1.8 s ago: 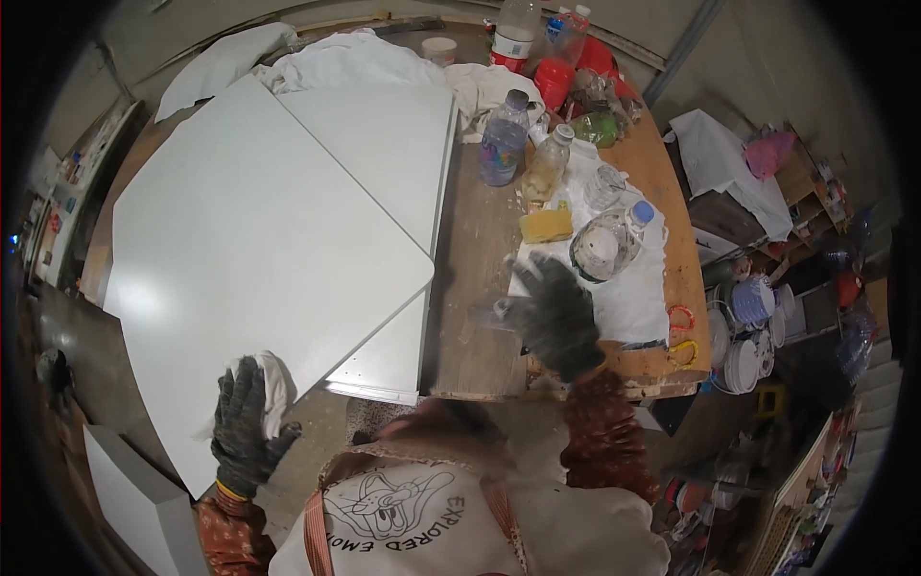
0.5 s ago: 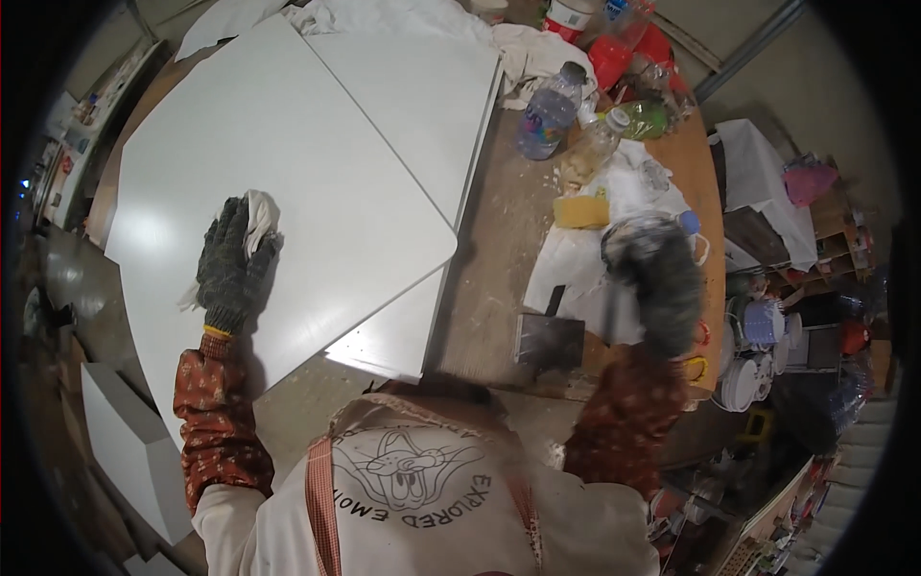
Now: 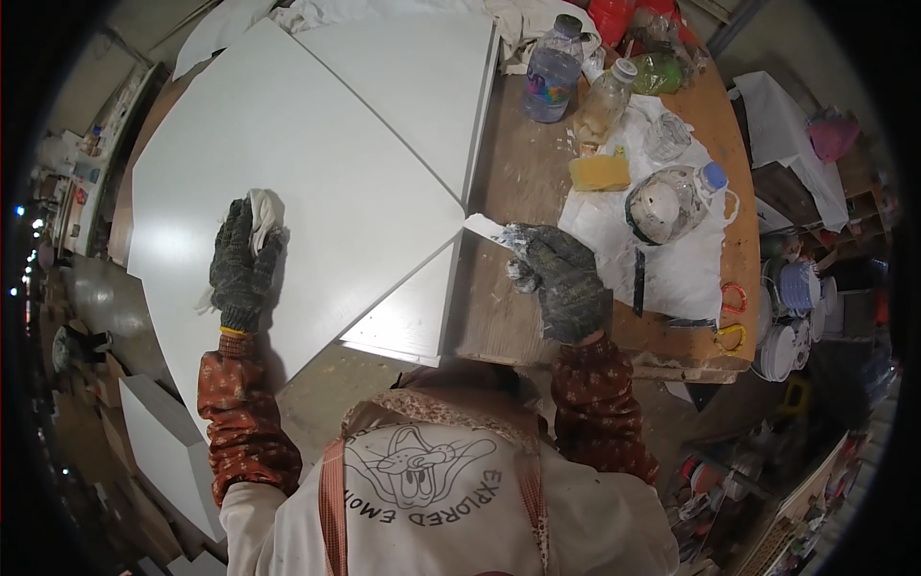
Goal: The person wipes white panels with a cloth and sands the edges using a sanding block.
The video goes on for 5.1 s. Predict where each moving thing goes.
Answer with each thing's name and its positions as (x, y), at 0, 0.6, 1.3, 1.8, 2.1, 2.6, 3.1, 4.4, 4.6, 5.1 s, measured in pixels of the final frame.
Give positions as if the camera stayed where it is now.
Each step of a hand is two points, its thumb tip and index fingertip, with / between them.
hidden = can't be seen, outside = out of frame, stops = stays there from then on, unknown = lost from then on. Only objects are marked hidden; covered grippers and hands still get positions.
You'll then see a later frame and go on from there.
white wiping cloth: (263, 216) (261, 217) (261, 216) (261, 217) (261, 217) (262, 215) (269, 217) (286, 226) stops
narrow putty scraper with white-coated tip: (491, 230) (482, 239) (480, 237) (483, 239) (475, 242) (482, 243) (484, 245) (707, 105) (698, 119) hidden
right hand: (525, 241)/(512, 234) (523, 254)/(510, 238) (511, 253)/(503, 239) (537, 282)/(520, 256) (503, 279)/(495, 257) (521, 278)/(506, 258) (514, 274)/(515, 259) (725, 100)/(720, 108) (721, 117)/(716, 123) (725, 134)/(739, 118)

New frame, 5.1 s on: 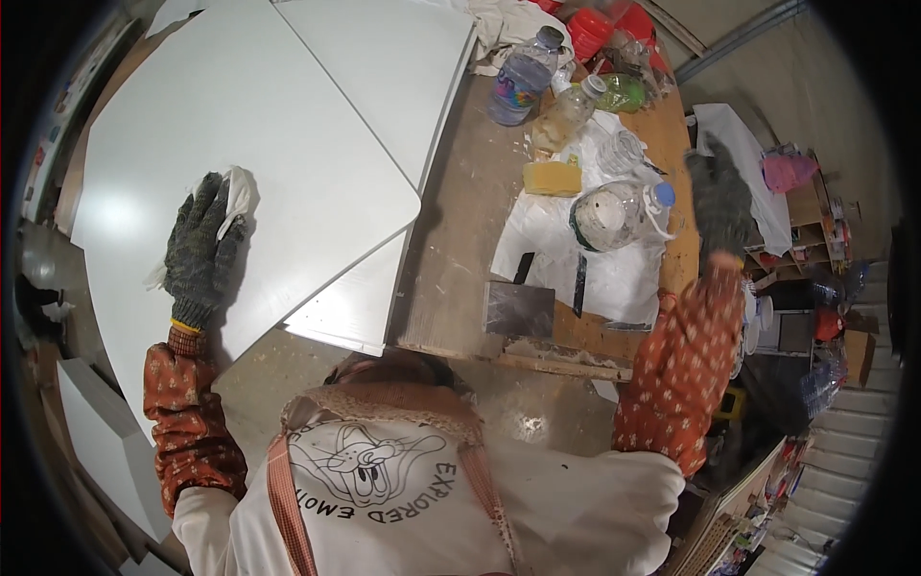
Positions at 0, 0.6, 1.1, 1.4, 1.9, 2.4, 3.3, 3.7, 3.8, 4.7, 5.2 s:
white wiping cloth: (237, 196) (243, 191) (239, 185) (240, 186) (238, 187) (237, 188) (261, 181) (274, 187) (269, 188) (247, 180) (243, 173)
grey sanding block: (520, 310) (503, 186) (490, 145) stops
flat black blade: (522, 269) (522, 269) (525, 268) (521, 289) (469, 318) (447, 243) (391, 303) (354, 345) (306, 294) (304, 207) (303, 203)
left hand: (235, 218)/(225, 180) (234, 219)/(228, 182) (234, 212)/(227, 177) (234, 213)/(226, 178) (229, 213)/(227, 178) (233, 214)/(227, 179) (257, 202)/(250, 162) (269, 214)/(263, 169) (265, 215)/(259, 170) (245, 208)/(233, 170) (244, 201)/(230, 165)
right hand: (691, 162)/(706, 149) (521, 217)/(533, 180) (506, 293)/(517, 270) (495, 323)/(513, 294) (468, 355)/(468, 330) (461, 263)/(447, 237) (471, 442)/(465, 436) (409, 342)/(394, 319) (363, 293)/(345, 268) (344, 228)/(328, 208) (335, 221)/(325, 201)

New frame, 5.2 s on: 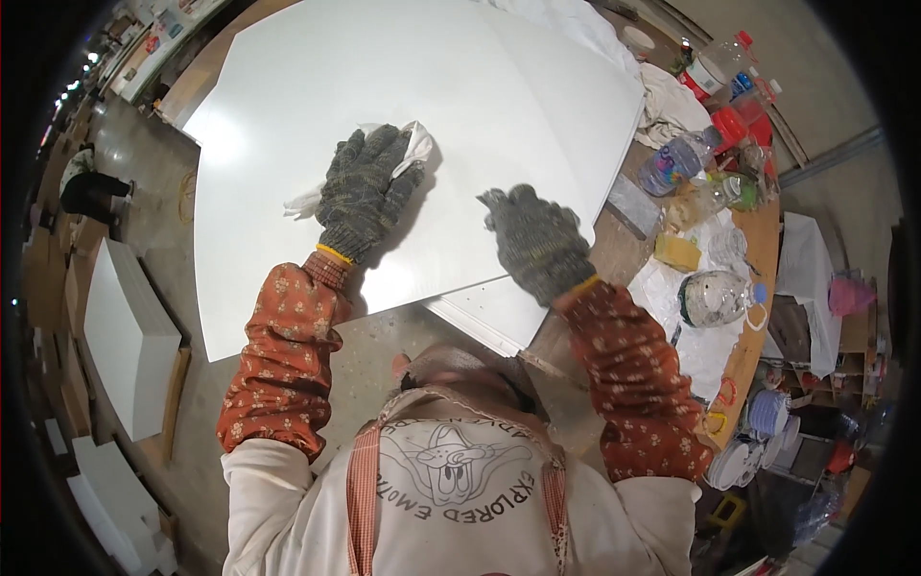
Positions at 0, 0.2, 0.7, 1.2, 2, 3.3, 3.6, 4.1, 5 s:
white wiping cloth: (414, 147) (410, 148) (568, 268) (302, 184) (379, 233) (220, 292) (325, 277) (331, 305) (272, 325)
flat black blade: (486, 199) (506, 239) (604, 305) (613, 328) stops
clear white-capped bottle of yellowish liquid: (699, 202) (699, 202) (699, 202) (699, 202) (644, 184) (697, 222) (699, 214) (680, 212) (621, 301)
left hand: (409, 173)/(402, 135) (404, 170)/(395, 138) (542, 298)/(565, 253) (312, 204)/(291, 175) (390, 258)/(357, 218) (233, 312)/(212, 292) (338, 297)/(309, 255) (344, 328)/(317, 297) (278, 349)/(257, 322)
right hand: (499, 225)/(491, 203) (522, 256)/(519, 241) (599, 319)/(606, 301) (640, 265)/(678, 248) (641, 179)/(666, 148) (685, 205)/(727, 188) (681, 204)/(721, 191) (665, 191)/(695, 163) (624, 285)/(667, 254)

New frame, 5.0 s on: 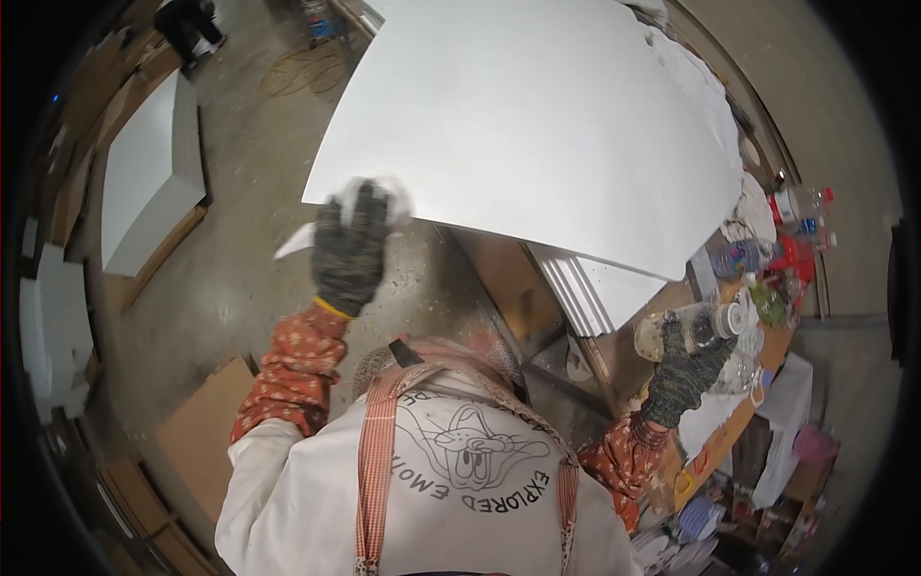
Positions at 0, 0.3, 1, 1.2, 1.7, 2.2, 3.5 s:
white wiping cloth: (383, 203) (276, 210) (245, 229) (328, 171) (522, 224) (583, 256) (567, 238)
clear white-capped bottle of yellowish liquid: (688, 330) (602, 335) (578, 253) (591, 239) (694, 315) (711, 348) (770, 328)
left hand: (369, 230)/(374, 191) (283, 230)/(266, 201) (253, 250)/(236, 226) (324, 203)/(314, 160) (485, 243)/(525, 198) (542, 276)/(591, 240) (535, 254)/(577, 227)
right hand: (690, 321)/(726, 313) (595, 327)/(636, 291) (592, 264)/(592, 218) (594, 269)/(607, 217) (670, 313)/(710, 306) (690, 342)/(729, 343) (760, 306)/(784, 322)

